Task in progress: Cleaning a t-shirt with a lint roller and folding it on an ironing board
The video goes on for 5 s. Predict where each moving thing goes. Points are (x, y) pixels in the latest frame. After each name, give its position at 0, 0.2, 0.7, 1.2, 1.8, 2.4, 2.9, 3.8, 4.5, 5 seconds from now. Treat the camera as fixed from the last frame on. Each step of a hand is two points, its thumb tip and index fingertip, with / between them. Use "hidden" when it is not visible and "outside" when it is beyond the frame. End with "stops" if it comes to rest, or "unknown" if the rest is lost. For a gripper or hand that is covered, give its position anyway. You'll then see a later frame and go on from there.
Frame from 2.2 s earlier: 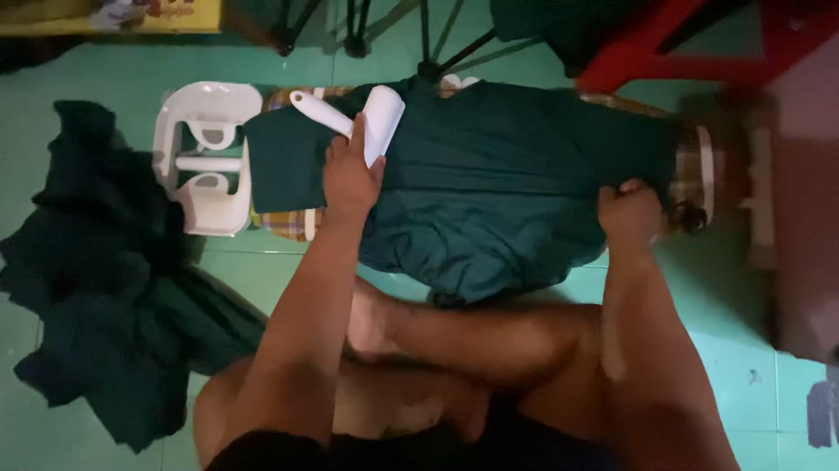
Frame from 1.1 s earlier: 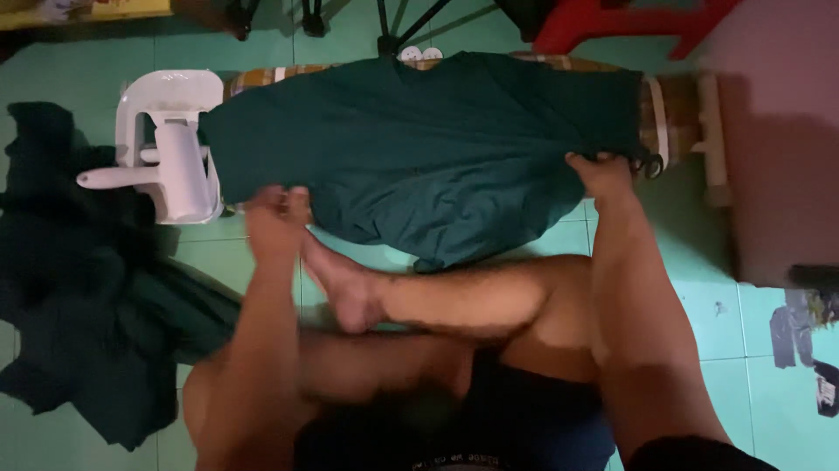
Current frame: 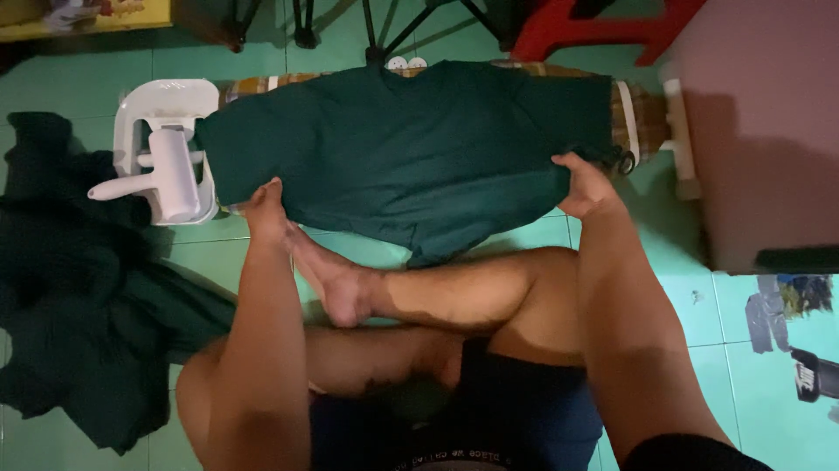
left hand: (273, 176)/(275, 183) (269, 176)/(276, 182) (271, 183)/(272, 189) (250, 146)/(253, 154) (310, 204)/(304, 202) (268, 175)/(267, 180) (324, 197)/(312, 206) (253, 104)/(256, 110) (302, 84)/(283, 87) (348, 160)/(331, 172)
right hand: (552, 157)/(551, 157) (556, 158)/(563, 157) (582, 147)/(579, 143) (560, 162)/(575, 160) (558, 168)/(579, 168) (595, 138)/(588, 141) (548, 165)/(563, 158) (584, 74)/(588, 77) (536, 80)/(559, 79) (535, 166)/(550, 159)

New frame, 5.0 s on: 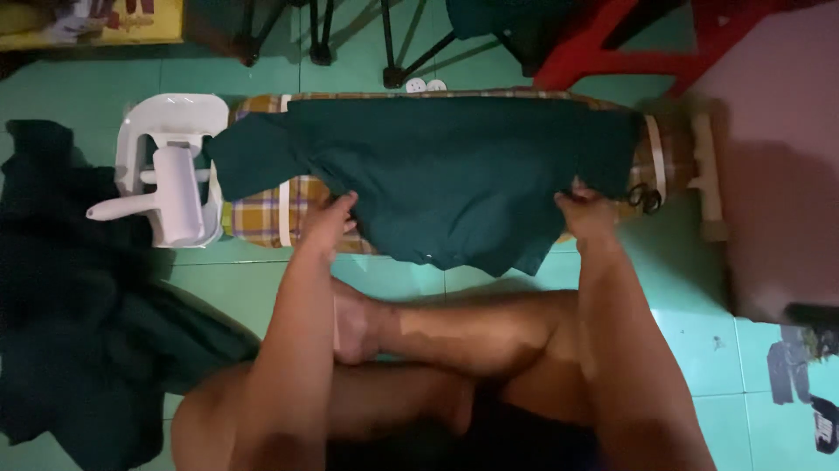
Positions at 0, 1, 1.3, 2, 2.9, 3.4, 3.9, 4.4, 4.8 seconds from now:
white lint roller: (166, 198) (166, 198) (166, 198) (166, 198) (262, 167) (462, 182) (528, 144) (493, 146) (582, 134)
left hand: (359, 189)/(340, 197) (278, 227)/(269, 237) (366, 158)/(360, 135) (351, 151)/(324, 118) (276, 230)/(222, 186) (408, 177)/(449, 160) (407, 152)/(379, 123) stops
right hand: (554, 200)/(570, 194) (573, 200)/(581, 201) (526, 149)/(530, 126) (503, 160)/(538, 114) (495, 185)/(499, 175) (484, 162)/(473, 155) (556, 135)/(558, 126) (522, 137)/(520, 135) (603, 129)/(606, 125)

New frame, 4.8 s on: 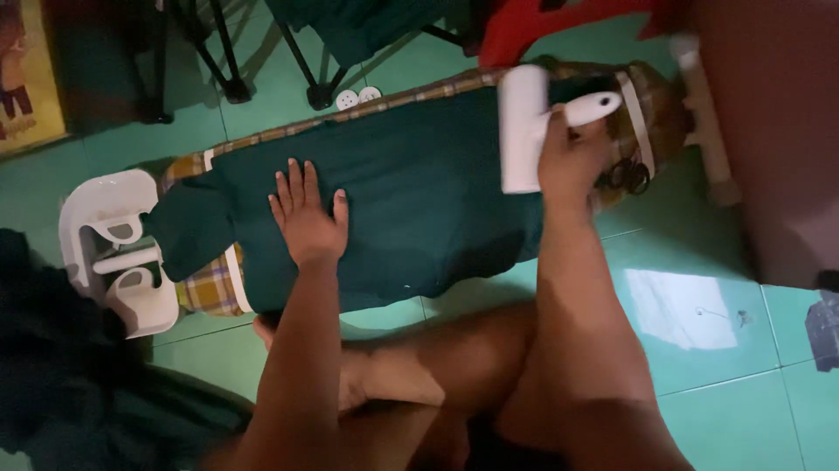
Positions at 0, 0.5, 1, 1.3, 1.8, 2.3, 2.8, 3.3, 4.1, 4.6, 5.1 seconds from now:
white lint roller: (535, 127) (444, 161) (687, 108) (537, 130) (478, 160) (443, 169) (521, 140) (474, 178) (458, 160) (461, 151) (543, 147)
right hand: (557, 117)/(561, 110) (472, 147)/(474, 145) (715, 106)/(714, 114) (587, 115)/(583, 124) (498, 141)/(508, 147) (477, 150)/(482, 155) (550, 119)/(556, 115) (501, 159)/(511, 162) (493, 135)/(498, 145) (521, 123)/(523, 136) (545, 125)/(559, 127)

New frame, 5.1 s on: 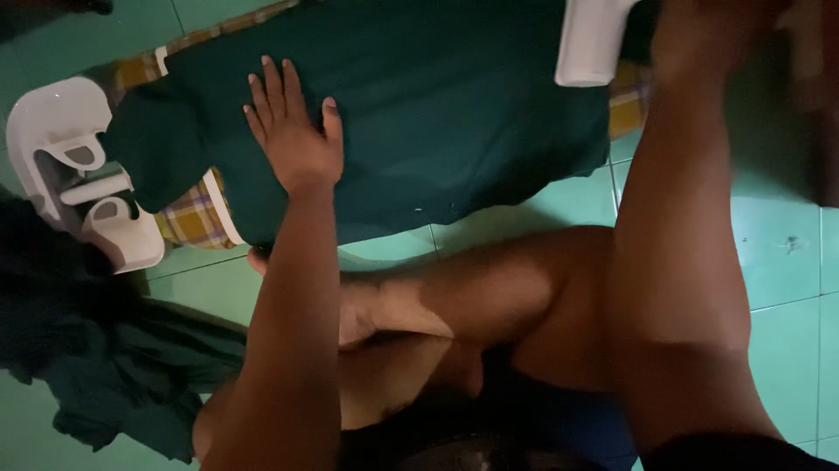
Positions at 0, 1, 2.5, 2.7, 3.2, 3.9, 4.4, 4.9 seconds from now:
white lint roller: (593, 33) (521, 14) (370, 102) (374, 95) (123, 126) (269, 171) (149, 184) (266, 177)
left hand: (325, 97)/(285, 61) (326, 100)/(283, 65) (322, 72)/(330, 88) (341, 63)/(355, 100) (68, 108)/(103, 151) (233, 160)/(250, 187) (87, 205)/(79, 218) (229, 169)/(247, 191)
right hand: outside/(617, 2) outside (461, 66)/(478, 11) stops

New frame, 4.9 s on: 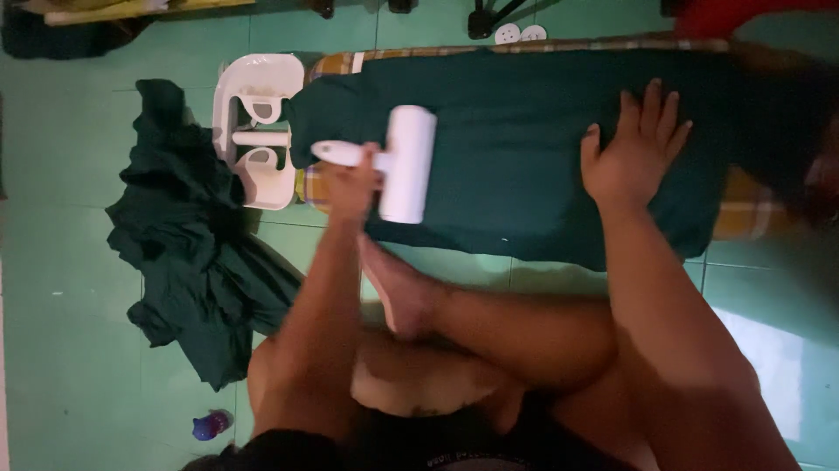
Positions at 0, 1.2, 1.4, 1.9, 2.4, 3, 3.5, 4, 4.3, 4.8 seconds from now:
white lint roller: (396, 164) (422, 173) (355, 170) (464, 158) (373, 166) (462, 167) (327, 183) (413, 167) (320, 178) (405, 161)
left hand: (373, 147)/(377, 169) (403, 161)/(408, 173) (331, 158)/(340, 185) (438, 143)/(442, 165) (356, 152)/(357, 169) (433, 153)/(437, 173) (305, 172)/(308, 189) (389, 156)/(392, 176) (299, 168)/(302, 185) (372, 148)/(383, 176)

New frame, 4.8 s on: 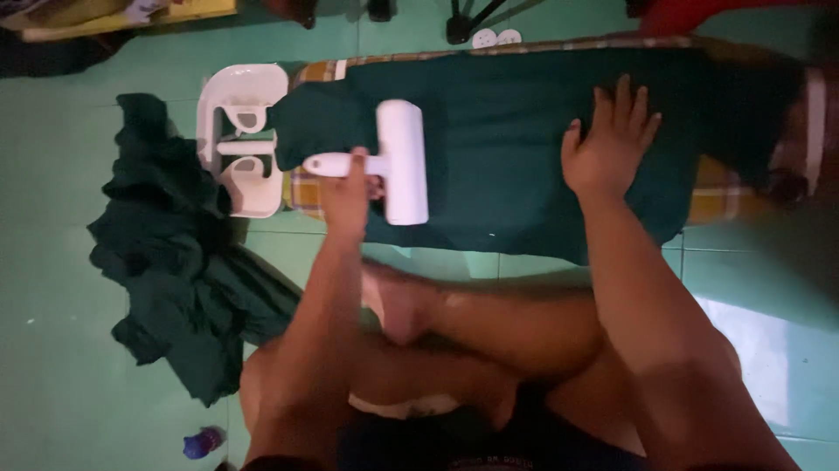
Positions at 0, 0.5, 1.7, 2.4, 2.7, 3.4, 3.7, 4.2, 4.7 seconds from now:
white lint roller: (391, 164) (275, 143) (289, 118) (289, 118) (289, 118) (283, 113) (302, 115) (498, 125) (520, 155)
dark green t-shirt: (519, 152) (519, 152) (492, 140) (501, 137) stops
left hand: (357, 152)/(370, 179) (236, 144)/(249, 156) (322, 132)/(324, 136) (325, 146)/(311, 134) (290, 176)/(266, 161) (277, 139)/(284, 149) (337, 171)/(338, 161) (511, 218)/(497, 177) (445, 157)/(441, 121)
right hand: (576, 123)/(599, 88) (578, 120)/(596, 86) (677, 148)/(709, 146) (651, 142)/(701, 109) (628, 164)/(683, 127) (603, 168)/(615, 148) (503, 189)/(497, 170) (507, 189)/(505, 170) (575, 142)/(576, 151)

